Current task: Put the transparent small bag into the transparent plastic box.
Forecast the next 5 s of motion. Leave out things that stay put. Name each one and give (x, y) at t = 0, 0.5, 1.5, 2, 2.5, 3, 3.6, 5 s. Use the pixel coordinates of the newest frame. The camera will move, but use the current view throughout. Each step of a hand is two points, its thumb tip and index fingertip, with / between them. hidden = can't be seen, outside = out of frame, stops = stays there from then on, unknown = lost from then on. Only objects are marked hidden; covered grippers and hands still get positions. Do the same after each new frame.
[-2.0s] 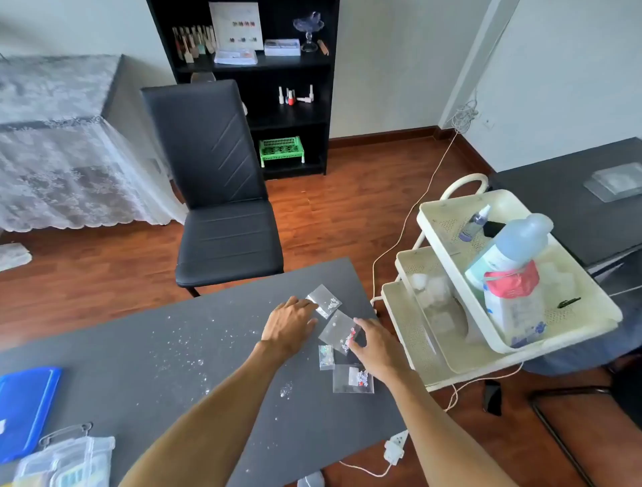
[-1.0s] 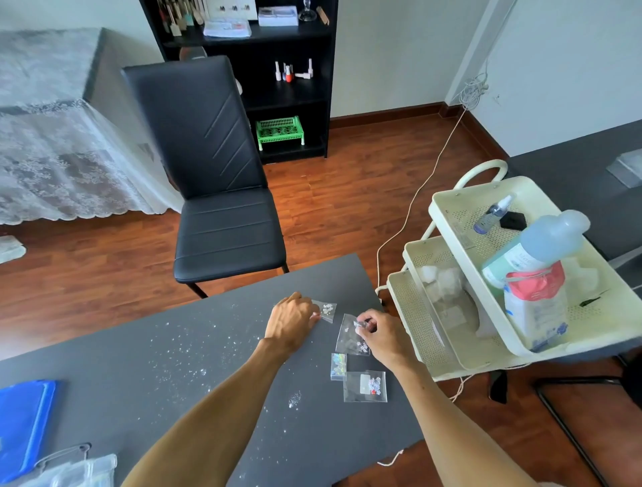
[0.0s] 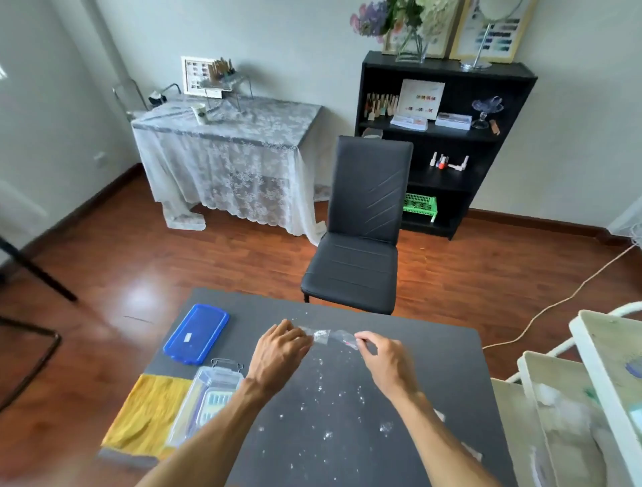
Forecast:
small clear bag of silvery beads: (319, 335) (204, 391) hidden hidden hidden hidden hidden hidden
small clear bag of pink beads: (344, 338) (254, 358) (206, 391) (214, 394) hidden hidden hidden hidden
tiny clear bag of glitter: (439, 415) (439, 415) (439, 415) (439, 415) (439, 415) (439, 415) (439, 415) (429, 403)
small clear bag with white label: (471, 452) (471, 452) (471, 452) (471, 452) (471, 452) (471, 452) (471, 452) (462, 439)
left hand: (311, 341)/(309, 346) (199, 404)/(200, 402) (180, 417)/(185, 386) (180, 414)/(187, 382) (186, 401)/(190, 370) (282, 362)/(290, 333) (415, 426)/(416, 402) (426, 411)/(426, 410)
right hand: (360, 342)/(357, 339) (269, 360)/(267, 355) (216, 417)/(207, 412) (212, 412)/(217, 407) (208, 400)/(208, 390) (320, 379)/(326, 364) (458, 454)/(461, 435) (457, 455)/(468, 455)

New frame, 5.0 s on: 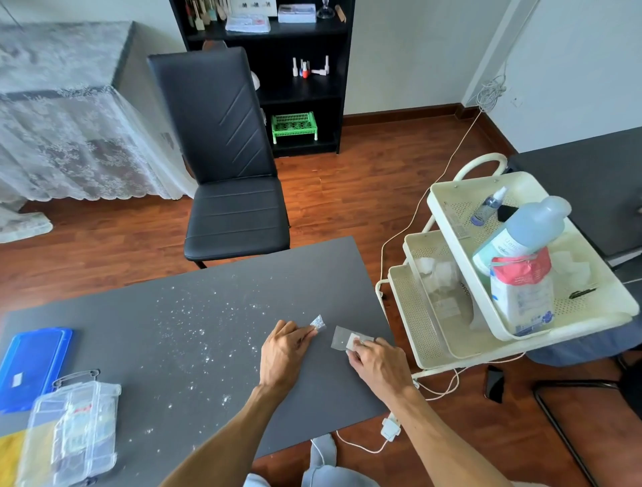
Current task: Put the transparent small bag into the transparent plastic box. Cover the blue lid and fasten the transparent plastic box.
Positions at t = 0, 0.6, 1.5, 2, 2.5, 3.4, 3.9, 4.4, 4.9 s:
tiny clear bag of glitter: (317, 323) (263, 314) (39, 417) (57, 425) hidden hidden hidden hidden hidden
small clear bag with white label: (351, 340) (291, 307) (77, 386) (72, 404) (46, 430) (48, 428) hidden hidden hidden
blue plastic lid: (30, 367) (30, 367) (30, 367) (30, 367) (30, 367) (30, 367) (30, 367) (28, 366) (15, 356)
left hand: (313, 333)/(313, 332) (261, 329)/(261, 329) (32, 437)/(40, 431) (54, 445)/(51, 436) (7, 453)/(2, 427) outside outside outside outside
right hand: (351, 355)/(360, 350) (311, 318)/(308, 311) (106, 391)/(94, 384) (90, 409)/(81, 400) (66, 437)/(55, 435) (31, 426)/(43, 411) (30, 354)/(53, 344) (45, 366)/(71, 362) (23, 355)/(44, 330)

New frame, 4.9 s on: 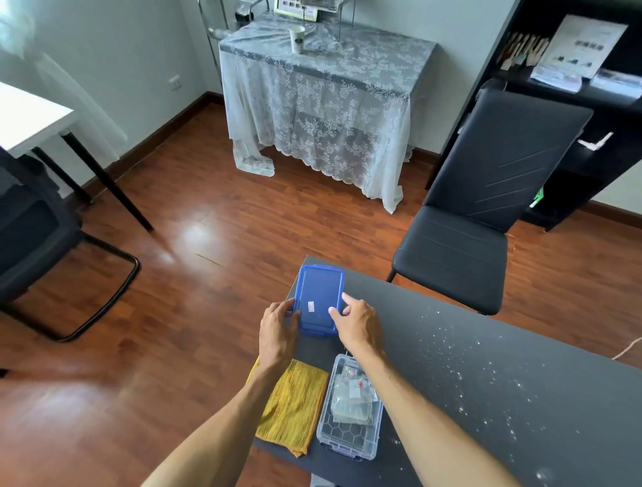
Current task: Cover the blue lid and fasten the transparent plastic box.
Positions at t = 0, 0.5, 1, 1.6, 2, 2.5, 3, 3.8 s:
blue plastic lid: (319, 299) (344, 316) (356, 408) (356, 396) (358, 393) (360, 387) (360, 386) (366, 372)
transparent plastic box: (352, 406) (352, 406) (352, 406) (352, 406) (352, 406) (352, 406) (352, 406) (365, 374)
left hand: (298, 313)/(294, 301) (315, 331)/(314, 316) (326, 418)/(325, 402) (328, 406)/(325, 392) (348, 416)/(339, 371) (352, 412)/(339, 369) (349, 407)/(338, 367) (359, 391)/(343, 351)
right hand: (332, 306)/(343, 291) (367, 325)/(375, 307) (380, 423)/(382, 413) (381, 407)/(382, 387) (377, 366)/(390, 350) (369, 356)/(377, 337) (370, 355)/(380, 341) (367, 425)/(374, 372)

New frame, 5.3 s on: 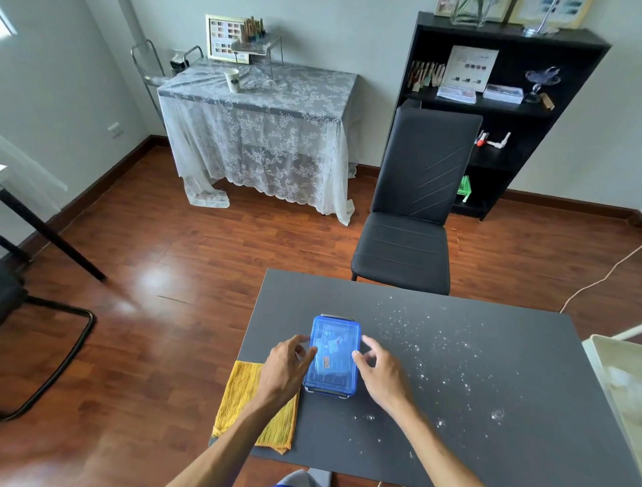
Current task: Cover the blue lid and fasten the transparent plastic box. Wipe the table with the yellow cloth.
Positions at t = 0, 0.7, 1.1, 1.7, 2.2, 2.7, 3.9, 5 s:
blue plastic lid: (333, 354) (292, 289) (283, 285) stops
transparent plastic box: (333, 358) (293, 295) (284, 291) stops
yellow cloth: (253, 404) (253, 404) (253, 404) (253, 404) (259, 408) (280, 398) (465, 439) (479, 406)
left hand: (315, 344)/(307, 333) (271, 283)/(269, 273) (261, 283)/(261, 271) (253, 364)/(258, 354) (249, 379)/(246, 371) (262, 374)/(263, 370) (457, 408)/(459, 404) (465, 377)/(466, 375)
right hand: (355, 352)/(362, 335) (312, 292)/(321, 274) (301, 285)/(308, 269) (294, 364)/(295, 348) (296, 382)/(298, 378) (303, 380)/(309, 383) (432, 439)/(430, 397) (450, 414)/(450, 389)

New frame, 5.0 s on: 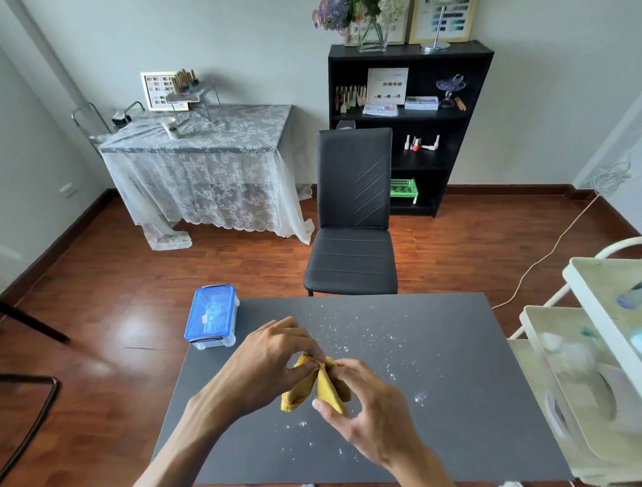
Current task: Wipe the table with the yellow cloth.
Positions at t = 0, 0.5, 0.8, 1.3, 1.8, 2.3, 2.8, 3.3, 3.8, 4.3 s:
yellow cloth: (314, 385) (338, 388) (347, 402) (363, 450) (351, 398) (411, 403) (373, 416) (309, 409) (335, 371) (372, 377)
left hand: (321, 363)/(324, 361) (311, 373)/(309, 371) (326, 382)/(334, 362) (332, 412)/(331, 407) (308, 373)/(302, 353) (290, 382)/(281, 352) (271, 379)/(277, 352) (259, 374)/(265, 349) (241, 397)/(245, 374) (213, 415)/(211, 387)
right hand: (316, 399)/(324, 377) (354, 382)/(355, 350) (368, 393)/(373, 386) (389, 427)/(388, 421) (352, 384)/(355, 360) (378, 404)/(391, 375) (351, 414)/(353, 387) (286, 416)/(285, 384) (313, 374)/(320, 349) (345, 374)/(359, 355)

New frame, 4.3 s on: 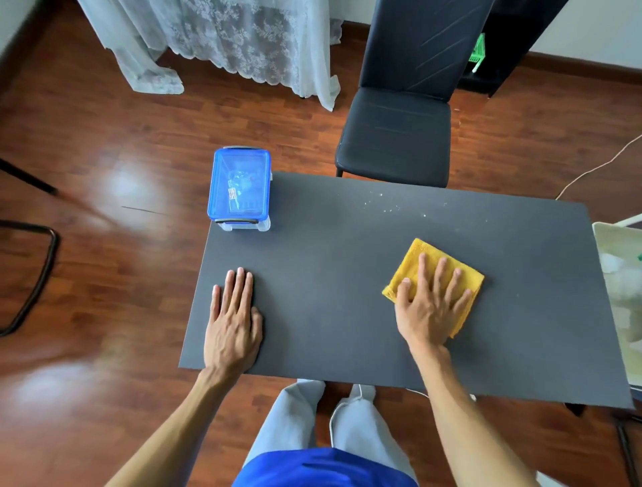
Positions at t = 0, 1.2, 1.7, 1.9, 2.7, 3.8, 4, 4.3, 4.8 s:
yellow cloth: (433, 287) (499, 336) (448, 345) (526, 310) (440, 276) (486, 226) (407, 272) (501, 227) (463, 236)
left hand: (251, 309)/(245, 277) (251, 309)/(245, 278) (294, 322)/(287, 291) (315, 310)/(296, 282) (330, 296)/(317, 269) (344, 243)/(323, 216) (338, 238)/(323, 212) (333, 233)/(321, 204) (329, 233)/(320, 205)
right hand: (408, 282)/(425, 262) (470, 333)/(487, 310) (422, 357)/(426, 323) (496, 310)/(510, 284) (414, 292)/(414, 257) (460, 223)/(463, 203) (389, 289)/(376, 263) (475, 220)/(485, 203) (445, 244)/(437, 220)

